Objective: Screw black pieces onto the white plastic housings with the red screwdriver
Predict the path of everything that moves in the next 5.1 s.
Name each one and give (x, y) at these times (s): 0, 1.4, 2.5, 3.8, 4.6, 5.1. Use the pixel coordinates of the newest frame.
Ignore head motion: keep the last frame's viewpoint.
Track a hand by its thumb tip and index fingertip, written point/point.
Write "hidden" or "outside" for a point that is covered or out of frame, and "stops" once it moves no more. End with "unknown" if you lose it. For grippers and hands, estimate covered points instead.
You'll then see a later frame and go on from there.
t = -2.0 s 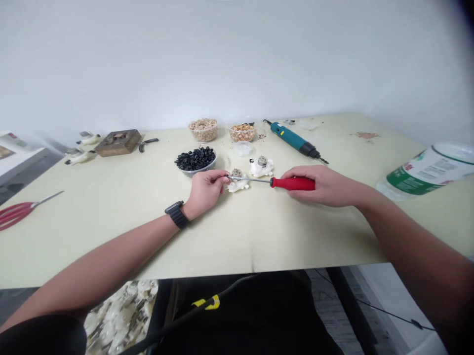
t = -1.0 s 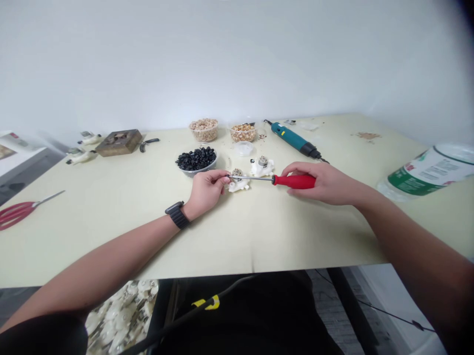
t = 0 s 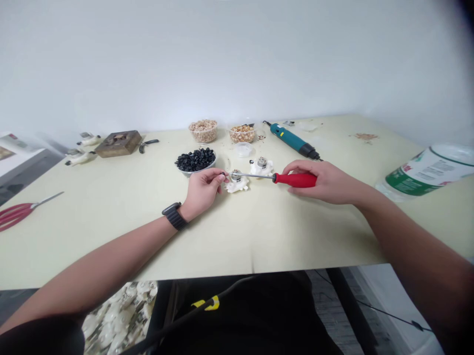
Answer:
left hand: (225, 175)/(228, 178) (233, 177)/(230, 178) (226, 181)/(230, 182) (226, 180)/(231, 181) (233, 176)/(238, 179) (230, 179)/(237, 183)
right hand: (290, 190)/(283, 178) (289, 192)/(282, 181) (289, 199)/(287, 186) (288, 194)/(292, 180) (296, 192)/(300, 180) (296, 192)/(300, 181)

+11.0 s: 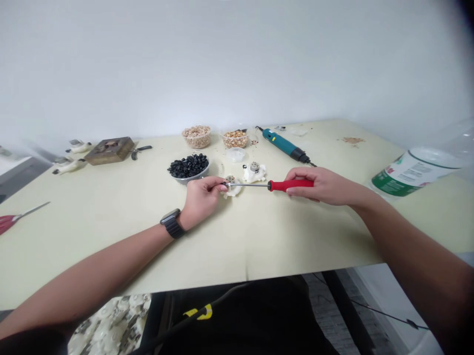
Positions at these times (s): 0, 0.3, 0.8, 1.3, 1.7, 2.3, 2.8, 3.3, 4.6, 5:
red-handled screwdriver: (275, 185) (275, 187) (275, 186) (276, 188) (278, 189) (280, 188) (278, 197) (300, 190) stops
small black piece: (224, 183) (224, 184) (225, 185) (225, 185) (226, 186) (228, 183) (227, 181) (230, 186) (244, 198) (243, 198)
left hand: (222, 185)/(228, 187) (222, 185)/(229, 187) (222, 186)/(230, 188) (222, 187)/(230, 187) (222, 187)/(230, 187) (228, 184)/(231, 184) (235, 182)/(229, 183) (242, 188)/(229, 186) (249, 204)/(239, 198) (248, 204)/(239, 198)
right hand: (284, 192)/(291, 192) (285, 199)/(288, 187) (284, 195)/(288, 191) (283, 190)/(289, 196) (283, 195)/(289, 195) (284, 196)/(285, 195) (283, 203)/(281, 198) (278, 191)/(276, 186) (247, 200)/(248, 201) (244, 202)/(246, 199)

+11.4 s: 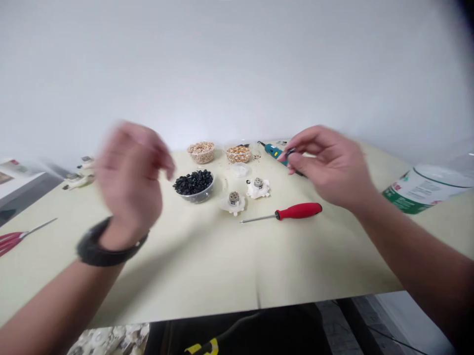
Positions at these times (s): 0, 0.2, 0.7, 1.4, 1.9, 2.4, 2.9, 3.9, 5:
small black piece: (290, 153) (265, 176) (258, 191) (255, 193) (249, 199) (250, 204) (252, 207) (248, 205) (244, 212)
left hand: (183, 159)/(187, 166) (232, 211)/(236, 195) (229, 214)/(238, 190) (234, 210)/(239, 192) (237, 213)/(238, 190) (240, 217)/(240, 193) (244, 221)/(238, 198) (241, 217)/(245, 206) (237, 214)/(249, 211)
right hand: (288, 157)/(289, 153) (264, 179)/(263, 176) (258, 196)/(254, 192) (255, 197)/(253, 192) (250, 203)/(246, 198) (249, 209)/(243, 204) (257, 205)/(245, 208) (253, 207)/(243, 209) (243, 212)/(243, 213)

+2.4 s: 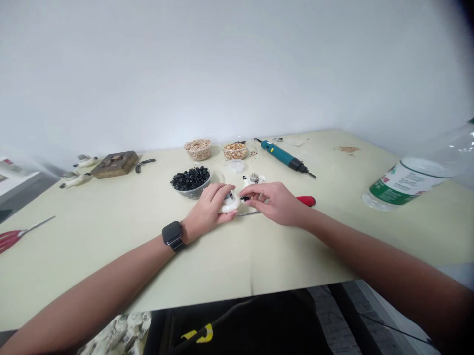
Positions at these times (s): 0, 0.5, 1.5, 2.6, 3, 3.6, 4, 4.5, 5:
small black piece: (246, 198) (248, 201) (244, 199) (241, 205) (239, 208) (238, 207) (237, 208) (226, 202) (224, 194)
white plastic housing: (230, 202) (231, 203) (235, 195) (235, 195) (235, 195) (235, 195) (235, 195) (239, 201) (240, 201)
left hand: (237, 211)/(236, 188) (240, 215)/(235, 192) (238, 211)/(241, 199) (234, 208)/(245, 204) (236, 208)/(244, 204) (232, 206)/(240, 208) (232, 206)/(238, 207) (226, 203)/(226, 201) (228, 197)/(224, 193)
right hand: (246, 202)/(239, 198) (253, 199)/(242, 202) (249, 201)/(239, 203) (240, 206)/(239, 207) (238, 207)/(241, 208) (237, 209)/(241, 210) (234, 210)/(239, 210) (232, 214)/(228, 193) (240, 205)/(227, 194)

